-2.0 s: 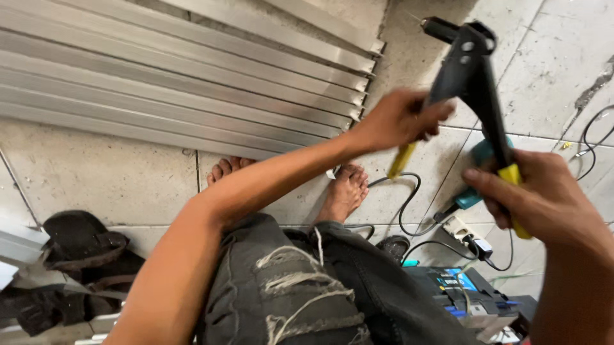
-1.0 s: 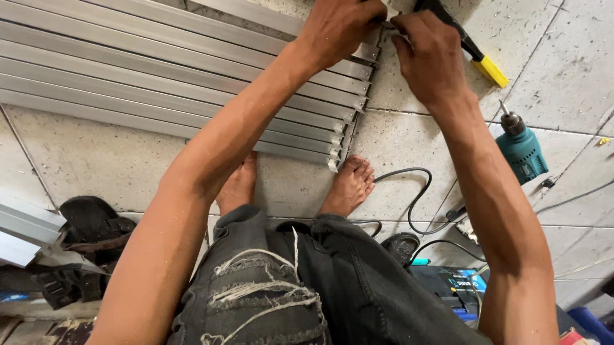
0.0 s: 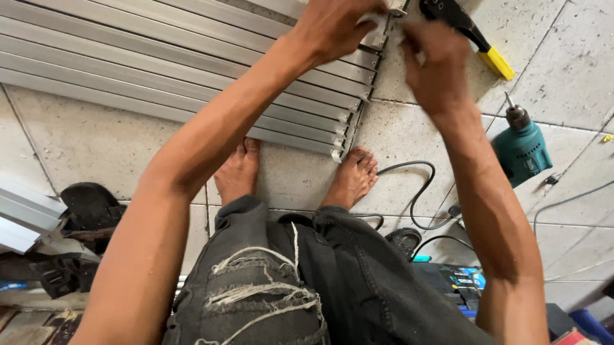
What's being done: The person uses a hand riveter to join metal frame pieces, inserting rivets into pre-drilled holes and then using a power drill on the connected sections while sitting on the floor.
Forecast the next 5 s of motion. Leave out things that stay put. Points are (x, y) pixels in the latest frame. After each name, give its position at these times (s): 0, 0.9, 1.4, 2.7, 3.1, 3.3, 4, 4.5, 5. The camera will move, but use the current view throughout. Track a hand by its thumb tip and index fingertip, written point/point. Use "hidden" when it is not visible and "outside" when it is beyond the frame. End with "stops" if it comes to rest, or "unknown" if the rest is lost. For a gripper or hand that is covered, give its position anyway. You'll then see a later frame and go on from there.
long aluminium bar: (184, 41) (184, 41) (184, 41) (184, 41) (184, 41) (184, 41) (236, 72) (256, 68) (283, 71)
long aluminium bar: (201, 28) (201, 28) (201, 28) (201, 28) (282, 51) (283, 52) hidden hidden hidden
long aluminium bar: (240, 19) (240, 19) (274, 41) hidden hidden hidden hidden hidden hidden
long aluminium bar: (283, 7) (305, 11) hidden hidden hidden hidden hidden hidden hidden
left hand: (375, 24)/(385, 13) (374, 30)/(368, 31) (368, 40)/(368, 40) unknown
right hand: (401, 41)/(397, 24) (392, 39)/(383, 40) (391, 69)/(388, 60) (388, 77)/(385, 68) (373, 72)/(365, 65) (373, 73)/(365, 70) (377, 102)/(374, 92) (370, 89)/(360, 81) (375, 88)/(359, 78)

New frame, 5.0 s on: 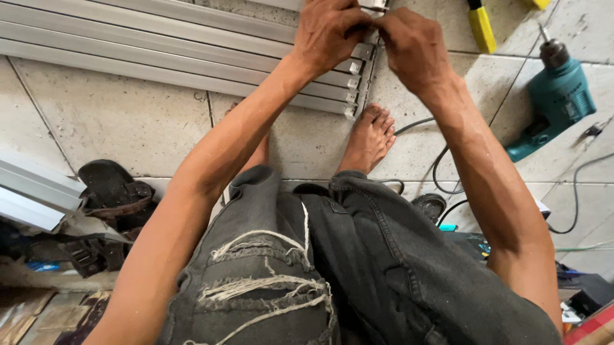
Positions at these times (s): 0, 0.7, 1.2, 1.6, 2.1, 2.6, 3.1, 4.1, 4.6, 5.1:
long aluminium bar: (178, 62) (178, 62) (178, 62) (178, 62) (178, 62) (178, 62) (178, 62) (178, 62) (169, 51) (174, 50)
long aluminium bar: (180, 46) (180, 46) (180, 46) (180, 46) (180, 46) (180, 46) (180, 46) (199, 38) hidden hidden
long aluminium bar: (183, 30) (183, 30) (183, 30) (183, 30) (200, 25) (256, 31) hidden hidden hidden hidden
long aluminium bar: (190, 12) (193, 11) (261, 19) (257, 20) hidden hidden hidden hidden hidden hidden
left hand: (364, 25)/(368, 22) (352, 44)/(358, 39) (360, 41)/(358, 42) (362, 40)/(366, 38) (347, 61)/(344, 59) (349, 59)/(347, 60) (341, 75)/(340, 69) (339, 74)/(344, 74) (343, 98)/(341, 95) (341, 93)/(345, 91)
right hand: (386, 30)/(369, 19) (372, 55)/(367, 52) (378, 46)/(368, 46) (385, 50)/(365, 43) (364, 65)/(356, 60) (368, 69)/(366, 71) (361, 97)/(356, 85) (364, 82)/(355, 81) (357, 103)/(351, 99) (354, 100)/(349, 97)

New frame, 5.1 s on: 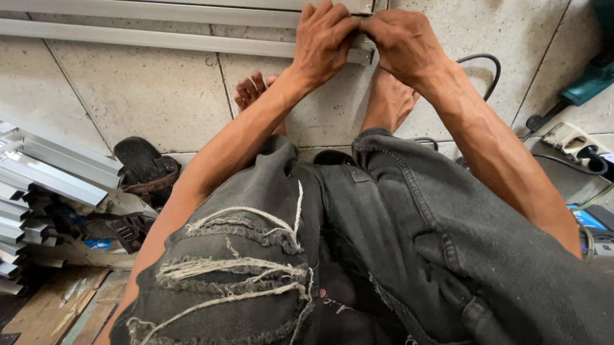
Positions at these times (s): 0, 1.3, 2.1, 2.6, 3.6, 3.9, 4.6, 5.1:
teal corded power drill: (597, 62) (597, 62) (597, 62) (597, 62) outside outside outside outside
long aluminium bar: (182, 41) (187, 31) (178, 26) (172, 30) (162, 7) (161, 3) (137, 14) (168, 29)
long aluminium bar: (184, 13) hidden (171, 7) stops
left hand: (353, 31)/(357, 28) (358, 43)/(357, 41) (357, 43)/(356, 42) (357, 43)/(359, 40) (361, 9)/(369, 11) outside/(368, 1) (358, 23)/(361, 26) (362, 42)/(366, 35)
right hand: (368, 37)/(361, 33) (372, 44)/(363, 39) (372, 50)/(372, 54) (378, 52)/(370, 49) outside/(594, 29) outside outside (586, 64)/outside

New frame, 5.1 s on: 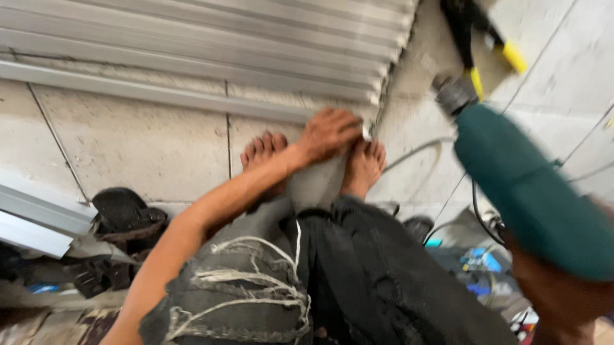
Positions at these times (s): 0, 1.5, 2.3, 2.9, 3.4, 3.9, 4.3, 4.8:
teal corded power drill: (528, 187) (410, 191) (406, 183) (456, 215) (477, 217) (434, 190) (430, 187) (416, 183)
long aluminium bar: (182, 98) (212, 98) (212, 102) (207, 100) (212, 109) stops
long aluminium bar: (187, 65) (187, 65) (187, 65) (187, 65) (251, 71) (214, 88) (215, 89) (218, 94)
left hand: (357, 134)/(360, 129) (358, 128)/(357, 128) (355, 124)/(355, 126) (358, 132)/(357, 132) (370, 105)/(366, 104) (360, 113)/(357, 116) (357, 110)/(353, 116) (352, 110)/(351, 116)
right hand: (509, 214)/(584, 197) (451, 201)/(413, 188) (446, 187)/(406, 180) (478, 269)/(492, 213) (470, 236)/(523, 221) (470, 231)/(478, 192) (460, 231)/(467, 186) (453, 196)/(430, 186)

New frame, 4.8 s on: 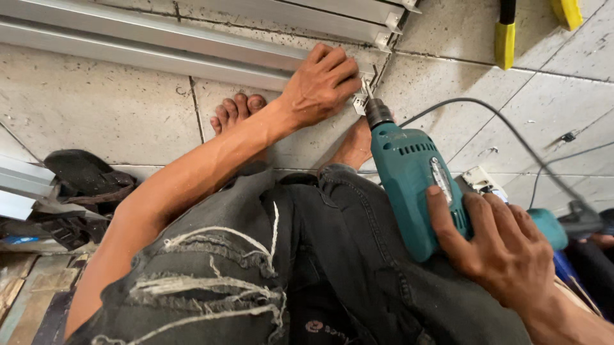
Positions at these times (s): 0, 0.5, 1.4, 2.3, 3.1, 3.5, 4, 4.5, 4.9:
teal corded power drill: (417, 184) (414, 185) (413, 175) (461, 187) (441, 161) (426, 162) (430, 155) (422, 147) (442, 152)
long aluminium bar: (182, 40) (184, 39) (178, 42) (165, 48) stops
long aluminium bar: (288, 15) (288, 15) (288, 15) (219, 37) (217, 29) (165, 18) (163, 15) (162, 14) (157, 16)
left hand: (353, 75)/(351, 83) (355, 75)/(351, 81) (355, 82)/(354, 86) (372, 68)/(360, 67) (362, 55)/(349, 66) (355, 60)/(350, 65) (353, 56)/(351, 64) (353, 55)/(352, 64) (357, 65)/(354, 66)
right hand: (458, 204)/(433, 190) (463, 196)/(424, 186) (443, 237)/(455, 181) (470, 224)/(515, 206) (460, 222)/(488, 165) (458, 199)/(457, 153) (486, 178)/(456, 150) (479, 182)/(449, 142) (470, 224)/(493, 155)

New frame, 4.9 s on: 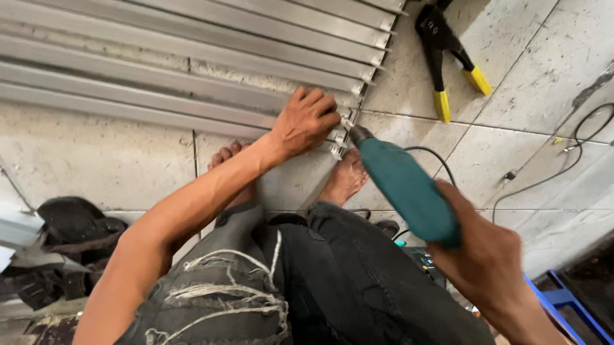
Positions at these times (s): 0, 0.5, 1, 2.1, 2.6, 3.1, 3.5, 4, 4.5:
teal corded power drill: (407, 187) (471, 233) (426, 192) (402, 184) (401, 181) (400, 172) (436, 204) (482, 267) (472, 230)
long aluminium bar: (175, 82) (182, 96) stops
long aluminium bar: (192, 51) (250, 83) (228, 87) (206, 64) (202, 58) (191, 58) (203, 90) (241, 112) (241, 112)
long aluminium bar: (206, 35) (206, 35) (206, 35) (206, 35) (206, 35) (206, 35) (206, 35) (325, 98) (267, 89)
left hand: (334, 121)/(332, 122) (349, 107)/(349, 98) (346, 106)/(342, 112) (334, 103)/(333, 109) (336, 100)/(334, 108) (337, 105)/(337, 111) (340, 114)/(337, 114) (342, 119)/(347, 104) (351, 117)/(339, 113)
right hand: (437, 247)/(445, 187) (455, 257)/(506, 245) (439, 229)/(467, 201) (444, 200)/(428, 177) (444, 191)/(428, 172) (426, 222)/(429, 166) (443, 249)/(476, 209) (455, 278)/(484, 296) (461, 255)/(511, 242)

